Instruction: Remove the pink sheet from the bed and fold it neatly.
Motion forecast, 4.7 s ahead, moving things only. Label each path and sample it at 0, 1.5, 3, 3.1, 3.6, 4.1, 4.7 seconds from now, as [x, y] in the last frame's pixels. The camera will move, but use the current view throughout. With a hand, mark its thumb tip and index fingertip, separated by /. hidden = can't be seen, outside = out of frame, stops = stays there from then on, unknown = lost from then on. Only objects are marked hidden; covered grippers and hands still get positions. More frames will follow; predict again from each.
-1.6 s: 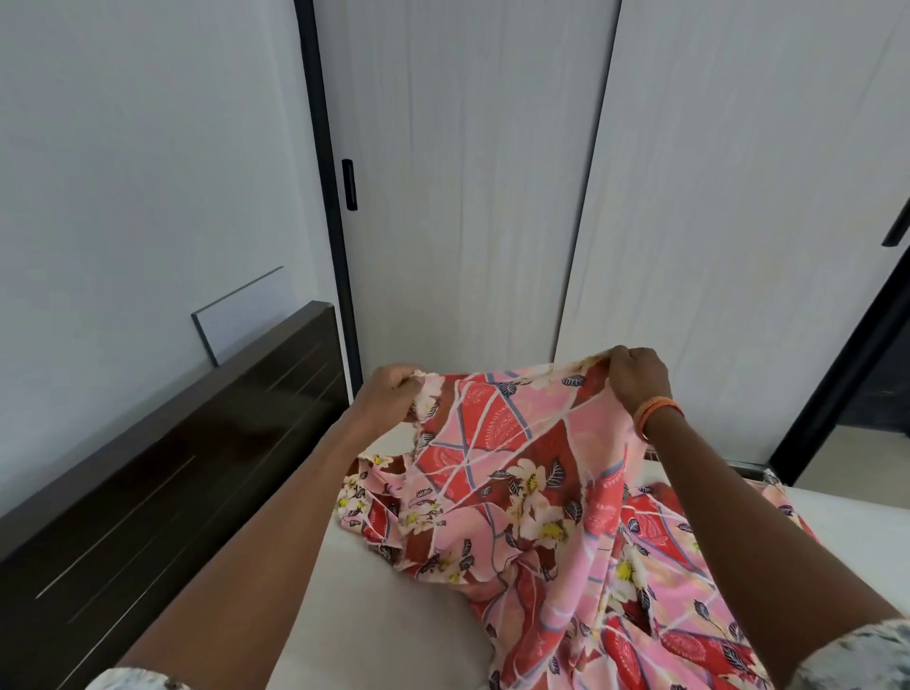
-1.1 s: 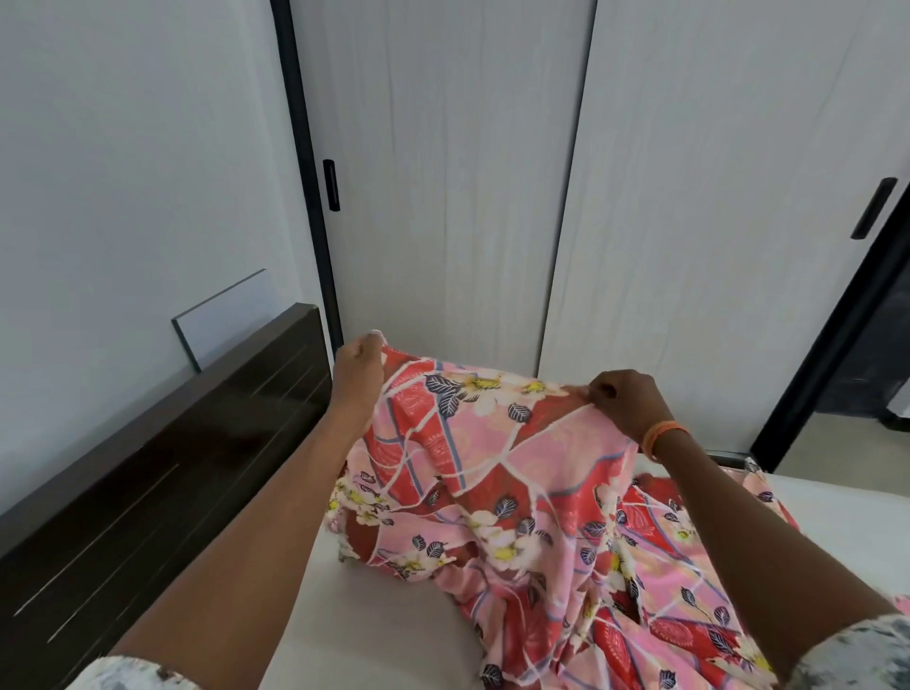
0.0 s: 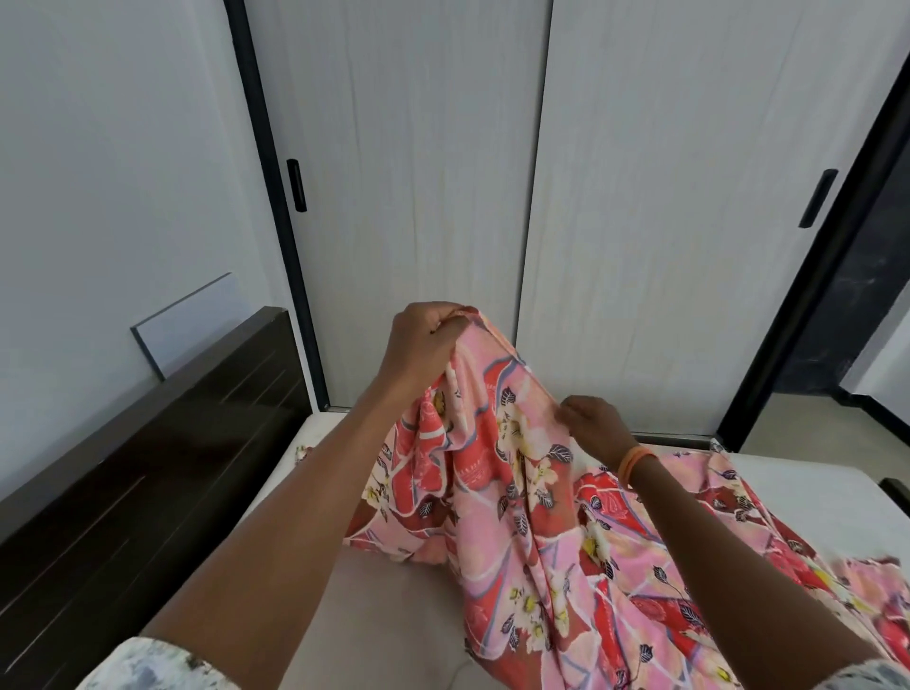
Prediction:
pink floral bed sheet: [533, 534] [526, 529] [549, 525] [550, 526] [546, 525] [546, 526] [556, 540]
left hand: [460, 314]/[470, 324] [443, 292]/[448, 293] [470, 307]/[493, 308] [466, 306]/[490, 308] [454, 302]/[473, 305] [453, 297]/[469, 300] [526, 401]/[492, 336]
right hand: [556, 411]/[565, 431] [542, 447]/[552, 452] [606, 458]/[629, 462] [596, 470]/[617, 475] [588, 462]/[602, 454] [572, 451]/[577, 458] [576, 367]/[587, 391]

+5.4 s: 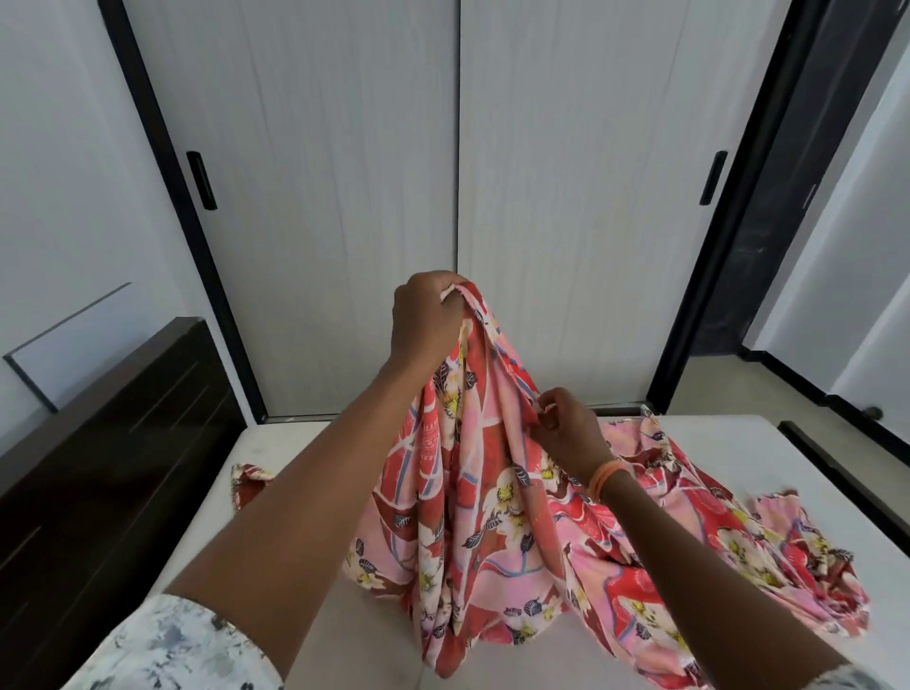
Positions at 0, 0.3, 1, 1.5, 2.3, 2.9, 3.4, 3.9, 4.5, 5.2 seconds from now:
pink floral bed sheet: [505, 519] [500, 511] [493, 513] [493, 521] [532, 541] [529, 500] [546, 534] [551, 533] [535, 518] [513, 530]
left hand: [449, 290]/[471, 284] [442, 270]/[461, 265] [415, 267]/[436, 259] [401, 285]/[412, 291] [518, 388]/[519, 383] [460, 259]/[477, 265] [562, 378]/[550, 377] [524, 339]/[525, 343] [492, 256]/[501, 260] [472, 234]/[478, 239]
right hand: [531, 430]/[540, 414] [523, 471]/[546, 436] [496, 448]/[520, 408] [528, 440]/[519, 456] [522, 381]/[534, 381] [635, 441]/[638, 436] [570, 351]/[559, 375] [593, 365]/[593, 379] [567, 406]/[554, 425] [514, 483]/[519, 493]

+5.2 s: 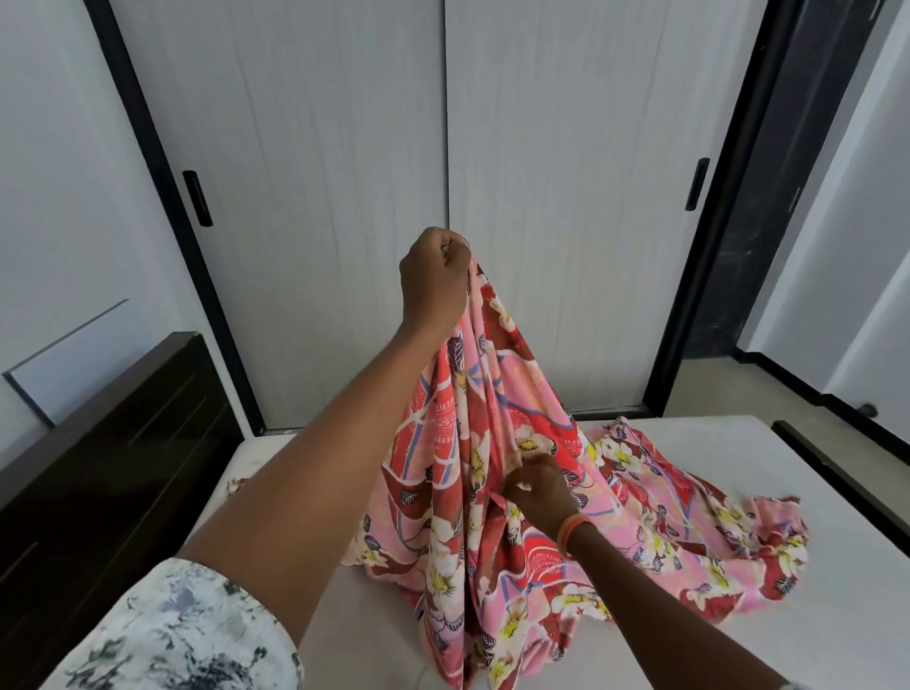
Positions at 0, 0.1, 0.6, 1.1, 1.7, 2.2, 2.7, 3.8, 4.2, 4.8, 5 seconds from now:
pink floral bed sheet: [498, 526] [504, 519] [515, 533] [519, 537] [531, 521] [527, 506] [513, 485] [518, 504] [519, 508] [545, 503] [552, 507]
left hand: [450, 242]/[457, 247] [441, 248]/[449, 255] [490, 385]/[478, 357] [544, 360]/[543, 359] [574, 337]/[572, 350] [561, 285]/[563, 298] [529, 227]/[534, 243] [453, 529]/[458, 530] [429, 535]/[438, 518] [441, 507]/[453, 496] [405, 489]/[420, 503]
right hand: [502, 483]/[507, 493] [520, 454]/[526, 480] [566, 346]/[563, 362] [585, 364]/[591, 390] [544, 365]/[581, 371] [553, 388]/[561, 402] [531, 444]/[520, 452] [480, 514]/[464, 524] [459, 513]/[452, 496] [437, 531]/[441, 510] [454, 492]/[455, 510]

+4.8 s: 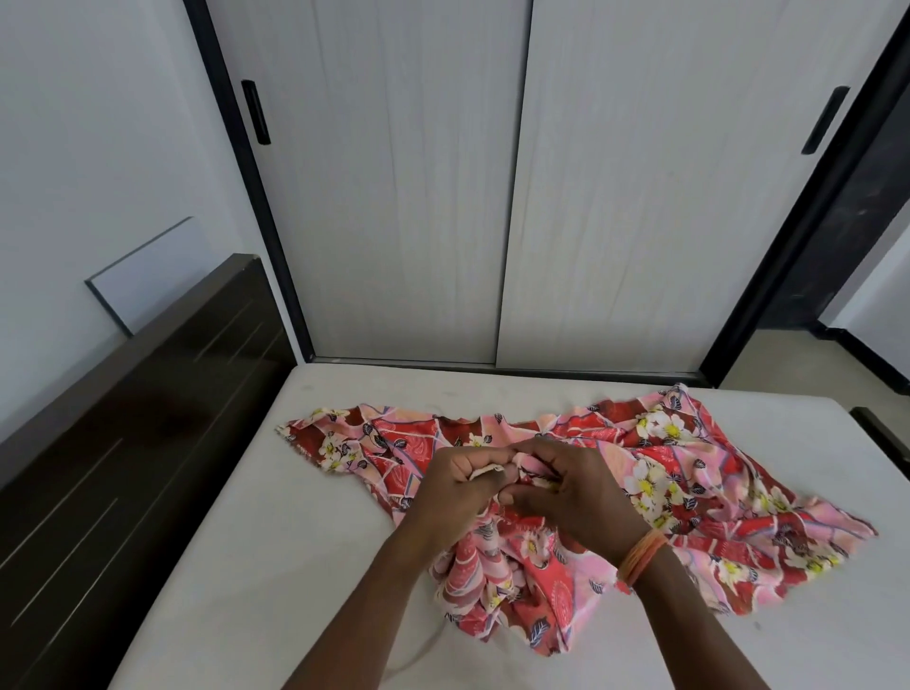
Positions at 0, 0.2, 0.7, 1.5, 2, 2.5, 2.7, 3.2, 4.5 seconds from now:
pink floral bed sheet: [626, 477] [632, 482] [600, 498] [590, 518] [558, 522] [541, 522] [565, 521] [591, 484] [571, 483]
left hand: [508, 465]/[522, 455] [469, 441]/[484, 457] [466, 470]/[474, 473] [453, 495]/[480, 490] [437, 484]/[444, 482] [456, 518]/[445, 501] [465, 519]/[467, 512] [556, 507]/[562, 518] [605, 589]/[633, 573]
right hand: [503, 488]/[508, 468] [524, 452]/[521, 469] [488, 481]/[473, 480] [481, 502]/[456, 507] [468, 506]/[440, 510] [446, 501]/[441, 509] [465, 491]/[460, 505] [569, 532]/[567, 548] [751, 533]/[705, 534]

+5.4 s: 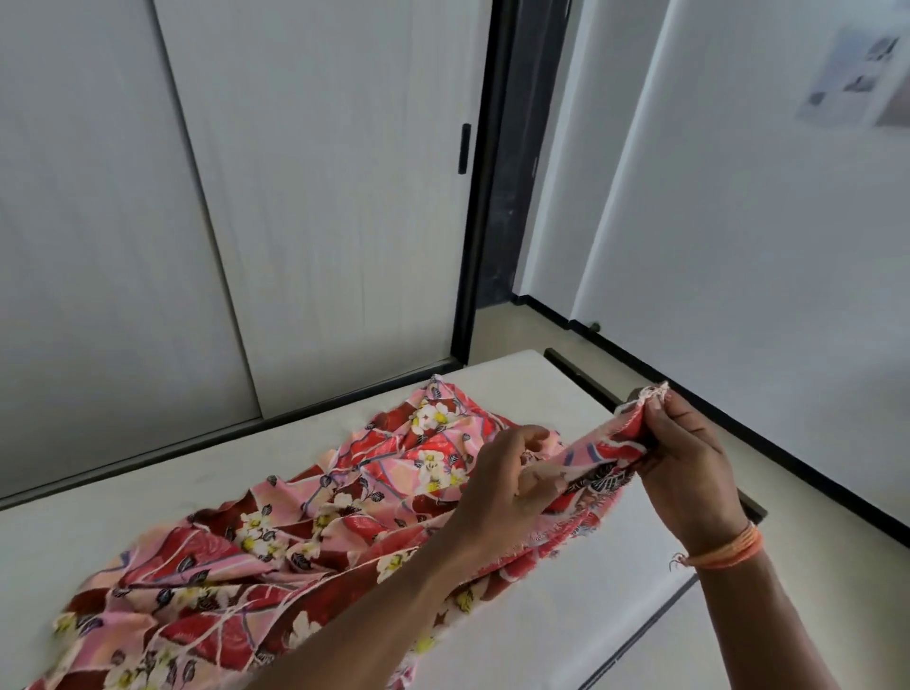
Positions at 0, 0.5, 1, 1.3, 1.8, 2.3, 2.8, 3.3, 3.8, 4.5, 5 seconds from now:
pink floral bed sheet: [370, 534] [386, 517] [448, 547] [446, 522] [437, 508] [454, 494] [435, 511] [457, 488] [494, 486] [499, 480] [483, 472]
left hand: [563, 479]/[554, 451] [578, 479]/[564, 475] [530, 437]/[521, 452] [523, 404]/[490, 426] [494, 444]/[460, 452] [444, 371]/[445, 381] [506, 321]/[510, 344] [492, 390]/[491, 379] [485, 367]/[498, 366] [502, 377]/[503, 375] [445, 336]/[444, 341]
right hand: [649, 405]/[631, 417] [676, 400]/[654, 407] [674, 386]/[653, 398] [669, 346]/[648, 370] [696, 291]/[662, 328] [682, 307]/[656, 338] [544, 287]/[513, 308] [622, 188]/[599, 259] [730, 178]/[684, 252] [744, 172]/[694, 242] [693, 179]/[665, 242]

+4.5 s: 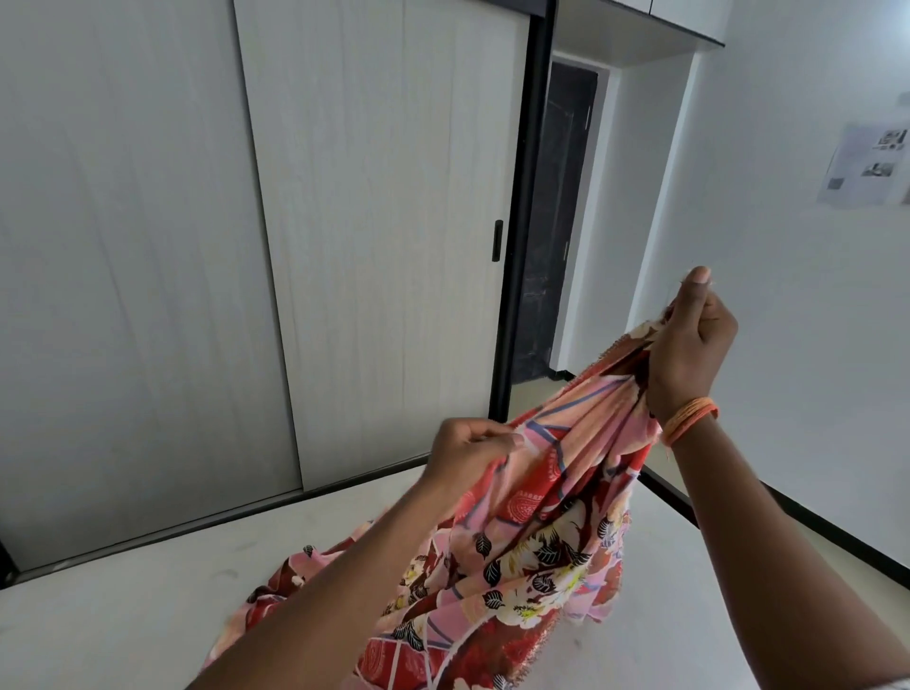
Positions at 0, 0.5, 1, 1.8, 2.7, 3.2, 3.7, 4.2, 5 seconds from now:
pink floral bed sheet: [512, 541] [497, 532] [473, 535] [473, 533] [461, 509] [472, 492] [478, 491] [477, 507] [449, 513]
left hand: [517, 444]/[518, 442] [465, 406]/[464, 411] [391, 423]/[386, 428] [398, 383]/[404, 397] [423, 367]/[414, 365] [429, 441]/[434, 429] [474, 445]/[473, 412] [469, 462]/[457, 456] [366, 405]/[347, 410]
right hand: [705, 272]/[671, 327] [669, 275]/[651, 326] [728, 297]/[693, 328] [619, 303]/[621, 323] [473, 305]/[498, 335] [519, 258]/[530, 294] [530, 243]/[537, 284] [550, 255]/[558, 299] [546, 280]/[545, 317]

